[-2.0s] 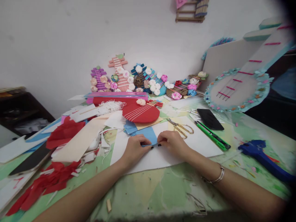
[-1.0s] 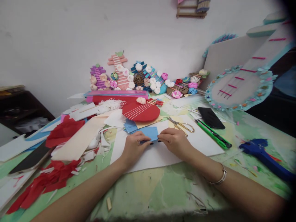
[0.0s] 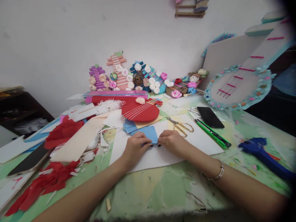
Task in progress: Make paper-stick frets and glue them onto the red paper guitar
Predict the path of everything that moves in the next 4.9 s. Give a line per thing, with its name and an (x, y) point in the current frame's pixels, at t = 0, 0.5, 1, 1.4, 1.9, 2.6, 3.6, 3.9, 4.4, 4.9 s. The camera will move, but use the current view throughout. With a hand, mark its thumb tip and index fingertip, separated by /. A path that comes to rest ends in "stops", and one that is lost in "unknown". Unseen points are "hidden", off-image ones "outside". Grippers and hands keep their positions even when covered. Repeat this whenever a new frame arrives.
left hand: (151, 143)/(153, 143) (153, 143)/(154, 144) (152, 143)/(153, 143) (152, 143)/(152, 143) (150, 142)/(151, 142) (147, 147)/(149, 149) (146, 145)/(148, 149) (144, 145)/(147, 149) (147, 147)/(149, 150) (151, 144)/(149, 147)
right hand: (159, 141)/(158, 146) (159, 143)/(157, 146) (160, 142)/(157, 145) (159, 141)/(157, 145) (157, 141)/(156, 144) (162, 147)/(157, 149) (162, 146)/(158, 148) (160, 147)/(155, 148) (160, 146)/(155, 148) (160, 143)/(156, 144)

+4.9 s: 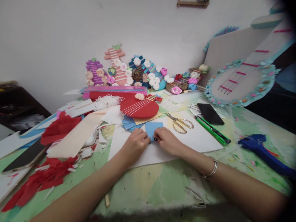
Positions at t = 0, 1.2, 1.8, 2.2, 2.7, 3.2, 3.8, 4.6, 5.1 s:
left hand: (150, 140)/(148, 144) (146, 137)/(149, 141) (150, 139)/(149, 144) (147, 137)/(147, 141) (149, 138)/(151, 141) (145, 136)/(149, 141) stops
right hand: (160, 139)/(156, 141) (153, 138)/(155, 143) (151, 138)/(153, 143) (160, 135)/(157, 132) (158, 136)/(160, 140) (157, 136)/(156, 140) (160, 139)/(158, 140) (159, 139)/(156, 140) (158, 140)/(155, 139)

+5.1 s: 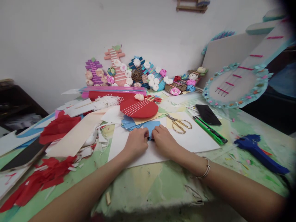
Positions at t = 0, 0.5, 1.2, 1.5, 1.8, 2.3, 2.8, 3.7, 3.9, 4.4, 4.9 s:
left hand: (144, 138)/(147, 139) (153, 139)/(153, 143) (152, 138)/(152, 143) (152, 139)/(151, 143) (152, 139)/(150, 144) (151, 139)/(149, 145) (152, 138)/(151, 144) (148, 138)/(151, 142) (148, 138)/(151, 142) (150, 139)/(153, 142) (151, 139)/(148, 145)
right hand: (157, 140)/(154, 139) (158, 136)/(157, 140) (156, 138)/(158, 141) (155, 138)/(156, 140) (159, 135)/(156, 135) (161, 135)/(162, 139) (157, 138)/(160, 141) (157, 140)/(159, 142) (159, 140)/(159, 142) (160, 137)/(159, 139) (162, 135)/(157, 139)

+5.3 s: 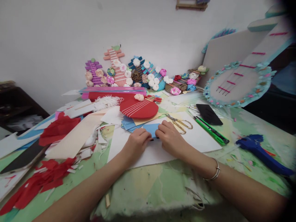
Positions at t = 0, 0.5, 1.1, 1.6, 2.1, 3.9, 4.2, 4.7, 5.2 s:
light blue paper square: (151, 130) (155, 124) (146, 116) (148, 120) (149, 122) (155, 116) stops
right hand: (162, 133)/(159, 138) (164, 130)/(161, 134) (155, 132)/(157, 122) (154, 136)/(154, 139) (156, 137)/(155, 140) (160, 131)/(159, 133) (161, 130)/(161, 132) (159, 130)/(159, 135) (158, 130)/(157, 135)

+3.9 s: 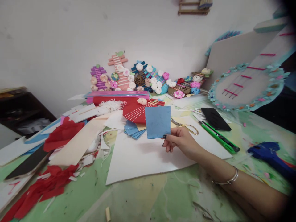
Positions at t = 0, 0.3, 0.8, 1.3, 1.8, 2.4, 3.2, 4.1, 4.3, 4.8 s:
right hand: (164, 138)/(163, 140) (165, 137)/(165, 139) (163, 136)/(163, 142) (162, 137)/(161, 142) (162, 138)/(160, 142) (162, 139)/(160, 143) stops

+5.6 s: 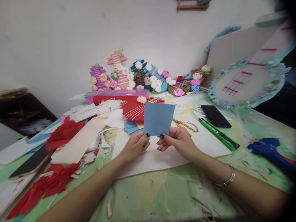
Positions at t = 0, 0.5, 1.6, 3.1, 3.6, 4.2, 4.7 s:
light blue paper square: (159, 120) (155, 121) (159, 123) (156, 123) (152, 121) (154, 118) (157, 121)
left hand: (151, 135)/(144, 143) (152, 135)/(150, 144) (157, 140)/(154, 142) (150, 137)/(150, 138) (148, 133)/(146, 133) (151, 133)/(144, 137) (152, 134)/(141, 136)
right hand: (161, 136)/(160, 140) (160, 138)/(158, 140) (162, 143)/(159, 144) (161, 139)/(160, 136) (163, 134)/(164, 132) (161, 134)/(164, 134) (162, 136)/(171, 135)

